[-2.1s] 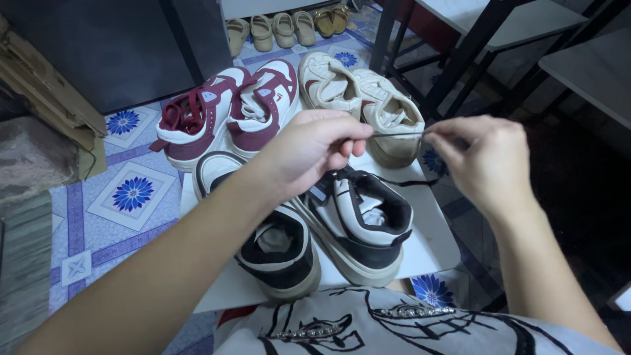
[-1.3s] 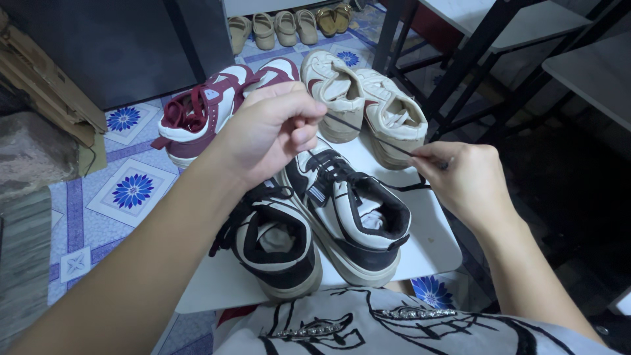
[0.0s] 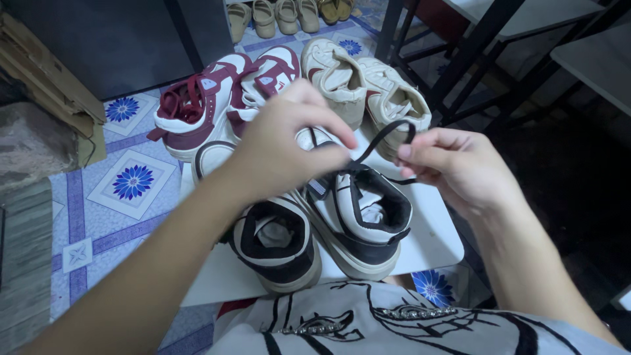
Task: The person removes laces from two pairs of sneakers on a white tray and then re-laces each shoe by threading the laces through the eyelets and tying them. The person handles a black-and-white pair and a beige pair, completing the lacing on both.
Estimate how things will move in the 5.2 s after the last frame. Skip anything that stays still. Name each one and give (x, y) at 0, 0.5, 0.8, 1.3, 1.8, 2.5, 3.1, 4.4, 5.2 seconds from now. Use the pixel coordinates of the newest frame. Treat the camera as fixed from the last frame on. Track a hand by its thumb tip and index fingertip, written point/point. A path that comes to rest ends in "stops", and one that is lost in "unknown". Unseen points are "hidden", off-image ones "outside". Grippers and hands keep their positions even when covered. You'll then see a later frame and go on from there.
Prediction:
black shoelace: (380, 138) (369, 144) (367, 146) (366, 151) (372, 141) (368, 156) (339, 150) (304, 128) (399, 158)
left hand: (343, 161)/(349, 145) (358, 191)/(354, 183) (361, 197)/(356, 187) (367, 191)/(364, 179) (372, 183)/(366, 178) (351, 167)/(348, 164) (256, 39)/(259, 52) (197, 83)/(200, 91) (428, 127)/(428, 120)
right hand: (408, 149)/(408, 149) (384, 164)/(385, 162) (384, 164)/(386, 161) (385, 165)/(386, 163) (394, 164)/(383, 168) (382, 186)/(390, 175) (382, 175)/(384, 149) (381, 189)/(379, 149) (406, 159)/(394, 150)

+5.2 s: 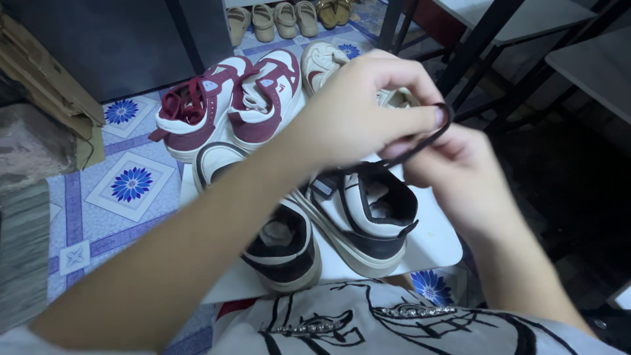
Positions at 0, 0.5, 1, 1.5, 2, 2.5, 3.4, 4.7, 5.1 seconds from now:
black shoelace: (399, 158) (404, 179) (361, 159) (363, 141) (350, 155) (370, 128) (378, 143) (349, 163) (349, 163)
left hand: (428, 126)/(427, 120) (376, 171)/(371, 167) (370, 80)/(380, 80) (294, 42)/(299, 33) (357, 123)/(352, 129) (338, 141)/(340, 150) (341, 176)/(343, 179) (341, 186)/(330, 178) (337, 190)/(335, 182)
right hand: (406, 159)/(394, 150) (469, 183)/(478, 193) (432, 162)/(402, 144) (367, 150)/(370, 139) (381, 116)/(376, 99) (403, 104)/(401, 104) (427, 108)/(421, 99) (369, 195)/(361, 176) (370, 194)/(363, 178)

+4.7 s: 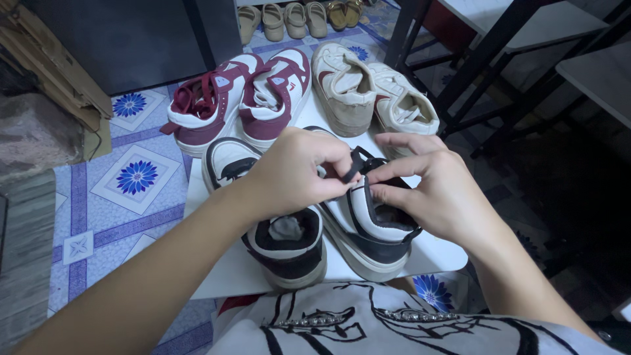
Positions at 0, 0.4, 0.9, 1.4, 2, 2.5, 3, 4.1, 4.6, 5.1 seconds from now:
left hand: (349, 186)/(337, 178) (344, 189)/(343, 181) (348, 186)/(346, 173) (349, 195)/(342, 183) (352, 184)/(350, 175) (348, 182)/(350, 171) (345, 190)/(337, 182) (353, 175)/(356, 166) (351, 176)/(357, 170) (356, 181)/(360, 176)
right hand: (375, 196)/(368, 177) (376, 195)/(369, 178) (373, 194)/(368, 182) (379, 196)/(367, 180) (377, 189)/(367, 173) (369, 189)/(361, 186) (373, 187)/(367, 178) (375, 191)/(368, 198) (382, 199)/(369, 195) (382, 197)/(375, 191)

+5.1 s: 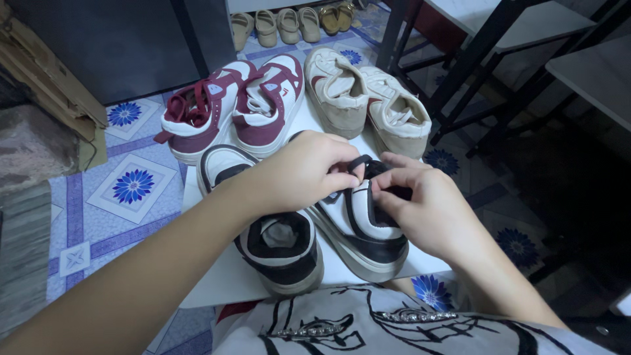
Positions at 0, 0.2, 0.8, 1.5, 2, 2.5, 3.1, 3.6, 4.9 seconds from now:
left hand: (351, 184)/(355, 178) (350, 185)/(355, 179) (350, 188)/(343, 178) (351, 194)/(345, 188) (347, 194)/(338, 187) (350, 199)/(336, 189) (352, 195)/(339, 186) (353, 192)/(347, 181) (346, 197)/(350, 187)
right hand: (377, 199)/(370, 192) (375, 197)/(371, 185) (370, 195)/(364, 188) (378, 195)/(372, 182) (371, 191)/(360, 187) (377, 200)/(370, 198) (374, 197)/(364, 186) (373, 192)/(370, 181) (367, 183)/(361, 177)

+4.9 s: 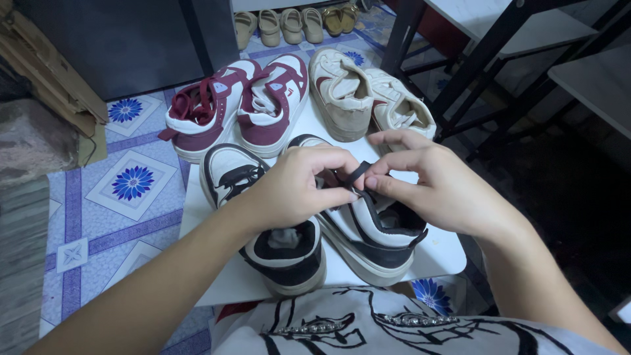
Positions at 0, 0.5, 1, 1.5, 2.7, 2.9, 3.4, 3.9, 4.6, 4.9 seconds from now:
black shoelace: (359, 173) (374, 167) (384, 162) (393, 180) (369, 165) (364, 162) (362, 159) (358, 151) (366, 152) (367, 155)
left hand: (350, 198)/(354, 188) (348, 203)/(352, 191) (348, 202)/(354, 188) (348, 201)/(352, 188) (362, 178)/(357, 179) (357, 172)/(357, 175) (356, 161)/(361, 164) (348, 147)/(354, 152) (365, 137)/(374, 136) (366, 141)/(369, 131)
right hand: (372, 185)/(365, 179) (406, 141)/(404, 147) (443, 119)/(426, 129) (455, 129)/(442, 121) (395, 147)/(406, 119) (384, 170)/(396, 170) (378, 157)/(376, 166) (384, 149)/(375, 153) (380, 144)/(387, 125) (376, 141)/(368, 117)

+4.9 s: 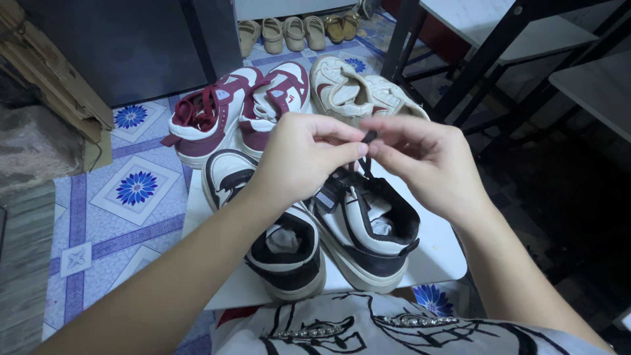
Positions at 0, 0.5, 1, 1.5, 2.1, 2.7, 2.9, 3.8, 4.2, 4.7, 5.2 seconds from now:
black shoelace: (365, 160) (362, 161) (358, 167) (370, 174) (363, 179) (361, 180) (369, 178) (371, 173) (371, 164) (365, 169) (371, 177)
left hand: (364, 146)/(367, 137) (356, 147)/(358, 131) (348, 149)/(346, 138) (316, 192)/(304, 187) (348, 197)/(346, 192) (345, 186)/(340, 191) (340, 188)/(338, 194) (350, 134)/(361, 145) (368, 173)/(378, 166) (361, 161)/(330, 154) (365, 172)/(355, 174)
right hand: (374, 147)/(365, 123) (376, 158)/(361, 141) (391, 163)/(386, 152) (465, 116)/(466, 106) (386, 207)/(374, 182) (388, 198)/(389, 186) (390, 167)/(391, 159) (401, 151)/(390, 143) (379, 144)/(376, 133) (376, 169)/(368, 174) (375, 154)/(379, 178)

